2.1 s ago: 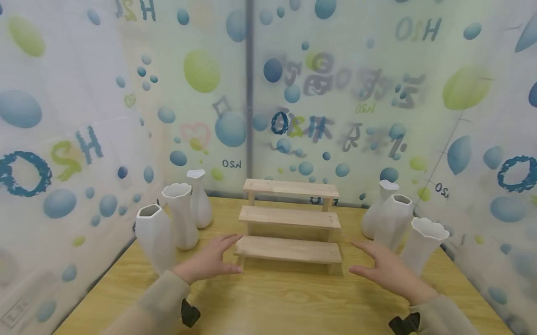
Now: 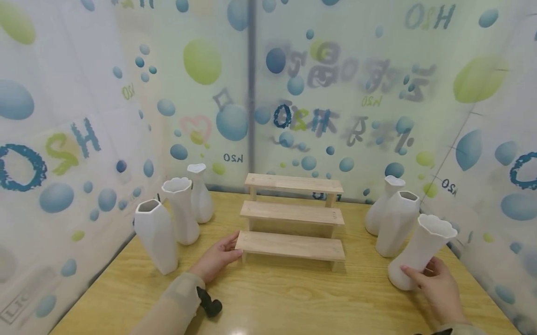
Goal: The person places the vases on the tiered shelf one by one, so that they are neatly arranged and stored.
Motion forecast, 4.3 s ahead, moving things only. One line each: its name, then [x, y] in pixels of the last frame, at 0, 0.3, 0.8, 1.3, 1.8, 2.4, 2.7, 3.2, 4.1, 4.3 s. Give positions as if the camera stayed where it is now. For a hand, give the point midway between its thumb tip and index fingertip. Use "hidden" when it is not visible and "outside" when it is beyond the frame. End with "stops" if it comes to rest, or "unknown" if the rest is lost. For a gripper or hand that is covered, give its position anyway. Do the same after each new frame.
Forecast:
white vase with scalloped rim: [420, 249] [415, 245] [396, 231] [377, 220] [363, 218] [352, 218] [346, 217] [336, 215] [321, 216] [320, 216]
right hand: [408, 259] [402, 253] [383, 241] [366, 228] [352, 226] [341, 226] [335, 225] [326, 223] [312, 224] [310, 225]

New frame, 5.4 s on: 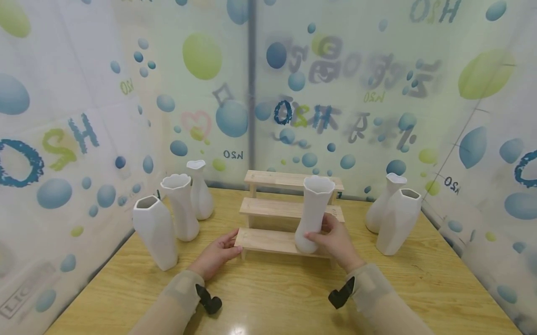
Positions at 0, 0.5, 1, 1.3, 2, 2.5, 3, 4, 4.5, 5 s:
white faceted vase: [156, 233] [156, 233] [156, 233] [156, 233] [156, 233] [156, 233] [156, 233] [155, 232] [166, 227] [185, 220]
right hand: [305, 223] [317, 226] [337, 236] [334, 243] stops

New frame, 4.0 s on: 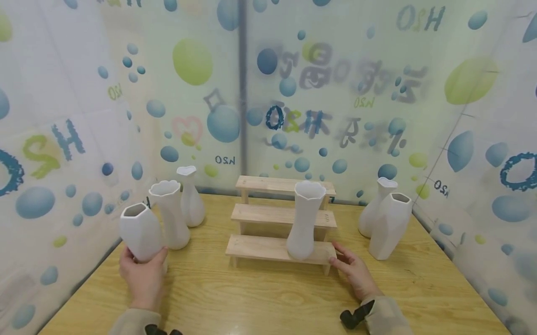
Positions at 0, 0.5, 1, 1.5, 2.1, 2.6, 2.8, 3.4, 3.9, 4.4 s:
white faceted vase: [143, 240] [154, 235] [174, 227] [194, 222] [214, 215] [234, 212] [240, 211] [253, 212] [259, 213] [265, 214]
left hand: [145, 243] [156, 241] [175, 235] [193, 229] [214, 223] [233, 219] [238, 218] [250, 218] [256, 218] [262, 219]

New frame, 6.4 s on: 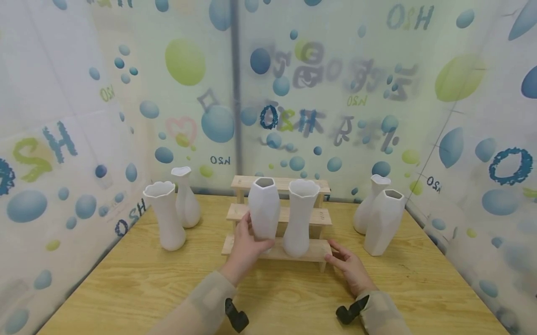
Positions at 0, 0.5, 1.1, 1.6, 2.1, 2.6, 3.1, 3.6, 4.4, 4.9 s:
white vase with scalloped rim: [166, 216] [166, 216] [166, 216] [166, 216] [166, 216] [166, 215] [171, 214] [188, 204] [218, 185] [231, 181]
left hand: [258, 224] [236, 227] [162, 217] [159, 219] [165, 227] [166, 228] [173, 227] [190, 216] [218, 201] [228, 196]

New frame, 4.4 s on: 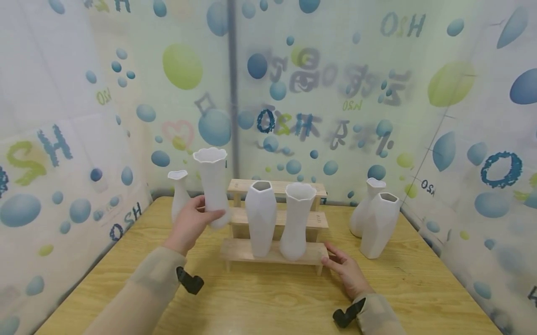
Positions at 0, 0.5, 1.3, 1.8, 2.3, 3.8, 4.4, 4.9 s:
white vase with scalloped rim: [215, 188] [228, 184] [237, 184] [241, 182] [246, 181] [254, 179] stops
left hand: [215, 204] [226, 199] [235, 197] [239, 196] [243, 196] [245, 197] [216, 215] [215, 241]

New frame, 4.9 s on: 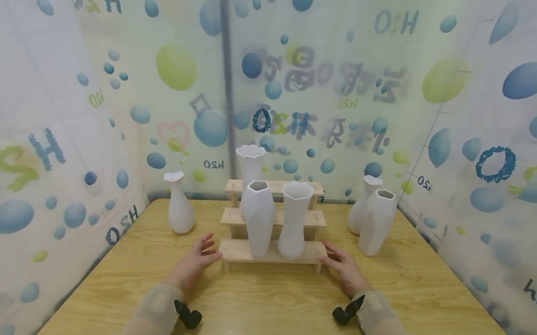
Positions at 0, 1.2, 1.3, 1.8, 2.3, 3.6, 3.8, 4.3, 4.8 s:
white faceted vase: [378, 223] [378, 223] [378, 223] [378, 223] [377, 222] [375, 214] [374, 210] [364, 196] [344, 187]
right hand: [318, 248] [370, 240] [380, 236] [374, 224] [372, 224] [371, 218] [368, 212] [359, 199] [337, 190]

